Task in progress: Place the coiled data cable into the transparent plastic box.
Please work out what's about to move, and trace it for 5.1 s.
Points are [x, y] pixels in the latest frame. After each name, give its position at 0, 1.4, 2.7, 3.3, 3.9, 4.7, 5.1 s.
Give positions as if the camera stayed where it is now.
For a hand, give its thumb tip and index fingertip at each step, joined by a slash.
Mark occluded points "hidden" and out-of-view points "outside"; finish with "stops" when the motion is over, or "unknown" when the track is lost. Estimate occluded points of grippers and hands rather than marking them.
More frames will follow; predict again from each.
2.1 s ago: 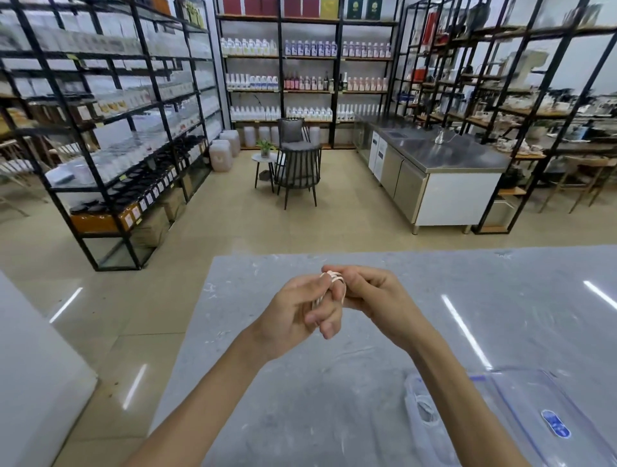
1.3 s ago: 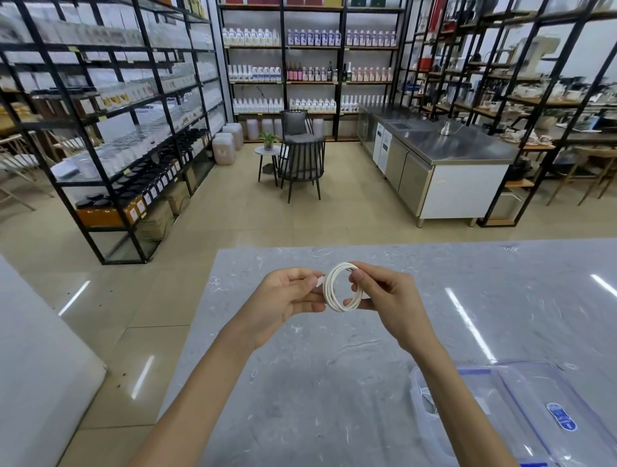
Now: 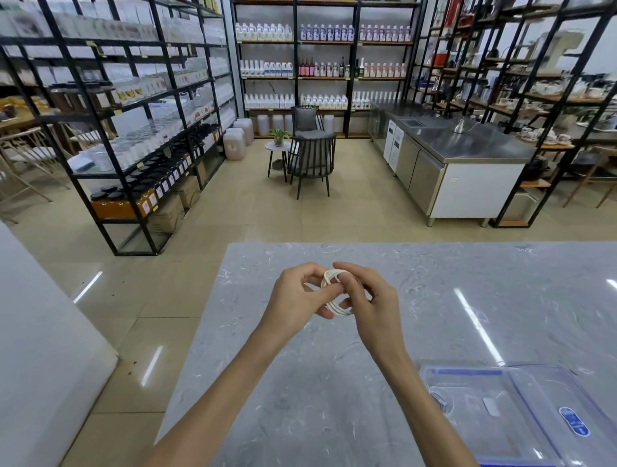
coiled white data cable: [337, 292] [363, 308] [321, 312] [340, 330] [315, 358] [404, 374] [487, 346]
left hand: [342, 284]/[337, 282] [331, 329]/[344, 326] [308, 287]/[300, 313] [324, 311]/[320, 336] [302, 334]/[314, 345] [391, 373]/[409, 360] [458, 366]/[472, 361]
right hand: [345, 274]/[335, 265] [377, 282]/[367, 268] [335, 303]/[313, 307] [335, 343]/[346, 304] [307, 369]/[318, 333] [421, 359]/[412, 356] [486, 332]/[478, 328]

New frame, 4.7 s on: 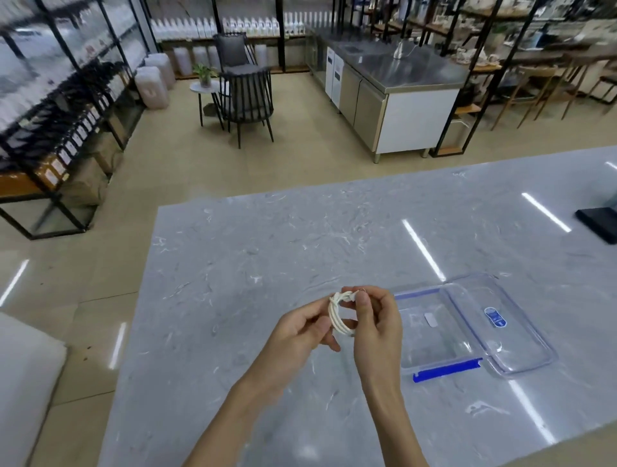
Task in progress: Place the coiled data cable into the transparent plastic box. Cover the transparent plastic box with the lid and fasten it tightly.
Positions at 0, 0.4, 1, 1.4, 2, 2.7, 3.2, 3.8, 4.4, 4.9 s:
coiled white data cable: [344, 313] [419, 270] [447, 261] [436, 310] [409, 316] stops
transparent lid with blue label: [496, 321] [496, 321] [496, 321] [496, 321] [496, 321] [496, 321] [496, 321] [489, 315] [517, 282] [422, 304]
left hand: [333, 313]/[350, 297] [398, 291]/[410, 284] [427, 282]/[441, 278] [420, 324]/[424, 314] [377, 336]/[364, 308] [382, 337]/[364, 307] [379, 334]/[360, 308] [453, 275]/[447, 272] [477, 255]/[465, 246] [375, 315]/[379, 318]
right hand: [363, 293]/[354, 292] [422, 255]/[414, 253] [443, 245]/[433, 246] [432, 304]/[431, 301] [421, 313]/[412, 314] [462, 308]/[470, 291] [465, 313]/[472, 299] [545, 356]/[548, 352] [569, 315]/[572, 302] [471, 299]/[465, 283]

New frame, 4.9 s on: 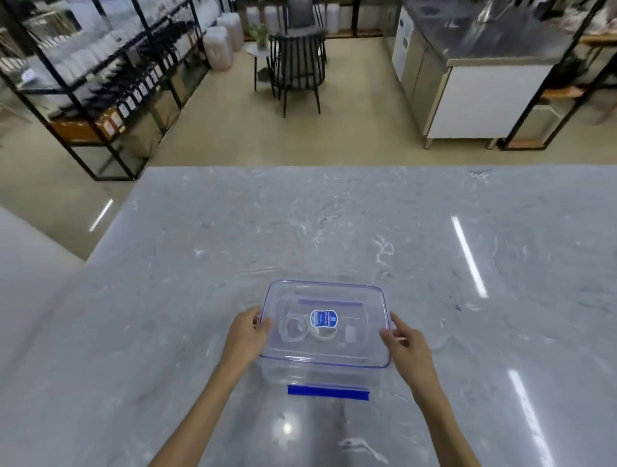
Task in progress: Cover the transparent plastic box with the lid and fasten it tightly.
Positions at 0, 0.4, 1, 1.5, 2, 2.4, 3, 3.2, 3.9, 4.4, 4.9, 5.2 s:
transparent plastic box with blue latches: [326, 347] [326, 347] [326, 347] [326, 347] [326, 347] [326, 347] [326, 347] [326, 347] [331, 345] [329, 343] [330, 331] [328, 328]
transparent lid with blue label: [325, 322] [329, 332] [329, 336] [329, 338] [329, 339] [329, 340] [329, 334] [329, 334] [329, 337] [328, 335] [328, 323] [327, 320]
left hand: [268, 320]/[272, 324] [274, 331]/[272, 336] [277, 335]/[271, 331] [279, 342]/[264, 306] [324, 310]/[323, 296] [328, 305]/[329, 286] [302, 369]/[307, 346] [311, 411]/[307, 367] [304, 391]/[306, 361] [301, 382]/[306, 362] [288, 359]/[268, 327] [321, 382]/[306, 343]
right hand: [384, 330]/[380, 311] [389, 338]/[392, 320] [388, 342]/[397, 323] [386, 341]/[401, 320] [311, 348]/[337, 325] [312, 348]/[338, 322] [359, 387]/[365, 362] [359, 404]/[364, 370] [361, 390]/[364, 366] [360, 385]/[361, 367] [397, 359]/[402, 341] [350, 380]/[361, 344]

